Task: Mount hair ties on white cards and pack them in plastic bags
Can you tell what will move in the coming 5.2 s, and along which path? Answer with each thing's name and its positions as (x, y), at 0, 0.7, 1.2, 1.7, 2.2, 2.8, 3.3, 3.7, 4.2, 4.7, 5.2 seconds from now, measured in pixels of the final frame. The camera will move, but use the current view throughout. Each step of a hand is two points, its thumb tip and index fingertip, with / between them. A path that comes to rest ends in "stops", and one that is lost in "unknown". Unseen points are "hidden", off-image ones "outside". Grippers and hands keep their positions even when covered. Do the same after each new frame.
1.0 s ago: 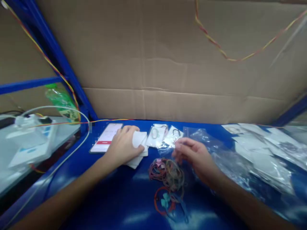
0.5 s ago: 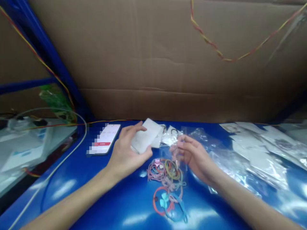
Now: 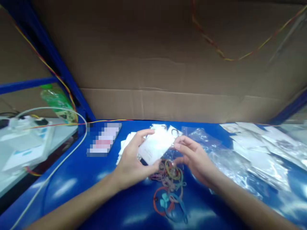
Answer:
white card: (155, 146) (152, 140) (148, 133) (150, 134) (151, 134) (154, 139) (155, 140) (158, 144) (158, 143) (155, 138) (158, 143)
clear plastic bag: (173, 162) (173, 162) (173, 163) (175, 164) (179, 167) (177, 170) (178, 171) (178, 173) (175, 173) (175, 172) (174, 175)
left hand: (157, 159)/(154, 134) (157, 149)/(155, 144) (153, 143)/(150, 138) (148, 134)/(148, 136) (147, 133)/(144, 134) (151, 136)/(148, 137) (152, 137)/(148, 138) (156, 141)/(152, 140) (164, 155)/(162, 142) (161, 149)/(159, 142) (159, 149)/(159, 156)
right hand: (175, 145)/(176, 146) (176, 144)/(176, 145) (174, 143)/(174, 144) (173, 146)/(173, 144) (170, 149)/(171, 148) (171, 150)/(172, 150) (175, 148)/(175, 145) (173, 150)/(172, 147) (172, 151)/(171, 145) (166, 161)/(164, 154) (170, 152)/(174, 150)

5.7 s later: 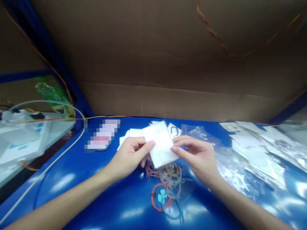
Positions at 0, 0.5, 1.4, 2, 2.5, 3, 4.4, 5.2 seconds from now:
white card: (160, 144) (157, 142) (162, 145) (171, 133) (173, 128) (172, 132) (179, 126) (169, 134)
clear plastic bag: (175, 176) (169, 174) (170, 176) (171, 168) (169, 165) (168, 168) (167, 162) (165, 162)
left hand: (158, 143)/(154, 159) (155, 138)/(153, 150) (156, 139)/(153, 150) (164, 156)/(160, 152) (156, 148)/(156, 149) (160, 148)/(157, 149) (160, 142)/(155, 143) (158, 143)/(153, 144)
right hand: (171, 149)/(174, 148) (170, 158)/(173, 158) (171, 150)/(174, 150) (177, 141)/(179, 141) (180, 137)/(180, 133) (178, 141)/(180, 125) (185, 133)/(192, 119) (173, 147)/(170, 141)

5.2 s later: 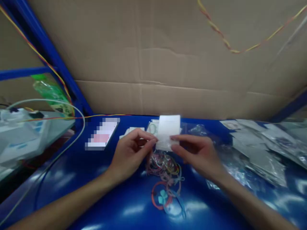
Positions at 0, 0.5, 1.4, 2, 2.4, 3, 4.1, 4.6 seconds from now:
white card: (169, 132) (169, 135) (185, 108) (172, 123) (169, 127) (170, 133) (165, 138) (165, 138)
clear plastic bag: (165, 160) (167, 163) (163, 156) (169, 162) (166, 163) (165, 164) (160, 167) (161, 167)
left hand: (157, 141)/(152, 142) (163, 152)/(158, 144) (166, 143)/(161, 138) (169, 147)/(163, 145) (166, 145)/(156, 135) (168, 147)/(168, 143) (164, 142)/(162, 140) (162, 142)/(157, 142)
right hand: (173, 145)/(170, 139) (174, 145)/(171, 145) (190, 118)/(192, 101) (177, 125)/(176, 114) (175, 130)/(175, 113) (174, 127)/(168, 117) (172, 130)/(167, 122) (171, 129)/(165, 121)

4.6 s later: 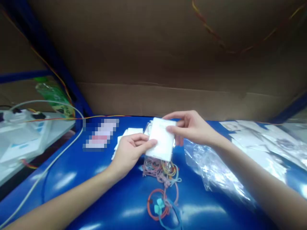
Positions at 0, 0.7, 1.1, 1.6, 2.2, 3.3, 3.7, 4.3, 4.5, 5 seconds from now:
white card: (161, 139) (159, 135) (154, 145) (145, 166) (155, 163) (146, 149) (148, 152) (155, 168) (157, 174) (155, 174)
clear plastic bag: (155, 168) (150, 167) (146, 170) (146, 162) (155, 160) (146, 145) (148, 148) (155, 164) (158, 171) (156, 170)
yellow hair tie with red flower: (168, 168) (168, 168) (168, 168) (168, 168) hidden (169, 165) (174, 146) (173, 124) (168, 131) (162, 140)
pale blue hair tie with tan charm: hidden hidden hidden hidden hidden (172, 170) (179, 162) stops
left hand: (158, 142)/(153, 142) (155, 135)/(147, 136) (154, 135)/(147, 136) (148, 129)/(143, 133) (155, 142)/(151, 133) (148, 131)/(144, 131) (149, 132)/(146, 133) (158, 148)/(157, 145) (163, 155)/(163, 151) (162, 152)/(161, 147)
right hand: (166, 130)/(161, 122) (165, 126)/(161, 117) (159, 132)/(154, 126) (154, 141)/(153, 148) (161, 145)/(161, 139) (170, 160)/(171, 162) (174, 147)/(176, 147) (172, 127)/(174, 127) (167, 139)/(165, 132) (165, 144)/(165, 142)

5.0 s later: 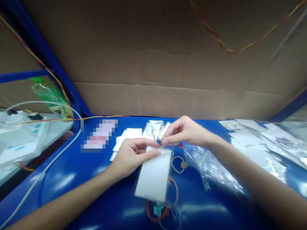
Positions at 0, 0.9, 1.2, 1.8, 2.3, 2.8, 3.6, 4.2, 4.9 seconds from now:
white card: (154, 175) (153, 172) (155, 171) (155, 171) (157, 167) (159, 167) (152, 169) (156, 159) (153, 158)
clear plastic bag: (154, 171) (153, 168) (155, 168) (155, 168) (157, 164) (159, 163) (153, 165) (156, 155) (153, 155)
yellow hair tie with red flower: (161, 140) (156, 147) (157, 151) (153, 148) (155, 150) (155, 152) (152, 164) (155, 155) (153, 155)
left hand: (161, 152)/(160, 147) (160, 148)/(158, 144) (160, 149)/(154, 142) (158, 144)/(155, 139) (159, 145)/(156, 141) (153, 138)/(155, 141) (153, 137)/(153, 141) (154, 140)/(150, 139) (151, 140)/(142, 129)
right hand: (164, 144)/(163, 142) (164, 162)/(158, 155) (164, 169)/(158, 162) (162, 157)/(158, 144) (160, 154)/(157, 146) (160, 152)/(157, 148) (159, 162)/(156, 160) (160, 139)/(164, 136) (161, 139)/(161, 132)

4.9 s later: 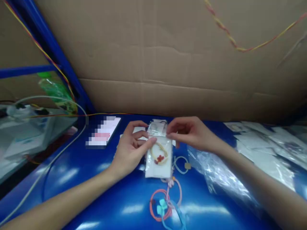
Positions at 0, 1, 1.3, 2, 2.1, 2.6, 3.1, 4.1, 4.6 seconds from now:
white card: (159, 158) (157, 154) (159, 152) (158, 153) (159, 153) (162, 151) (183, 115) (167, 132) (167, 132)
clear plastic bag: (159, 154) (157, 153) (159, 151) (158, 152) (159, 153) (162, 150) (182, 115) (167, 132) (167, 132)
yellow hair tie with red flower: (159, 154) (157, 150) (159, 148) (158, 148) (159, 148) (160, 145) (183, 113) (166, 130) (166, 130)
left hand: (157, 139)/(147, 128) (155, 138)/(153, 131) (156, 137)/(154, 130) (154, 134)/(153, 138) (154, 134)/(152, 138) (154, 133)/(152, 134) (165, 163)/(164, 162) (161, 171)/(167, 170) (149, 149)/(152, 143)
right hand: (167, 138)/(166, 132) (166, 142)/(160, 137) (167, 140)/(161, 135) (165, 137)/(165, 140) (164, 137)/(164, 139) (164, 135)/(167, 135) (190, 106)/(189, 109) (183, 170)/(175, 162) (189, 144)/(182, 140)

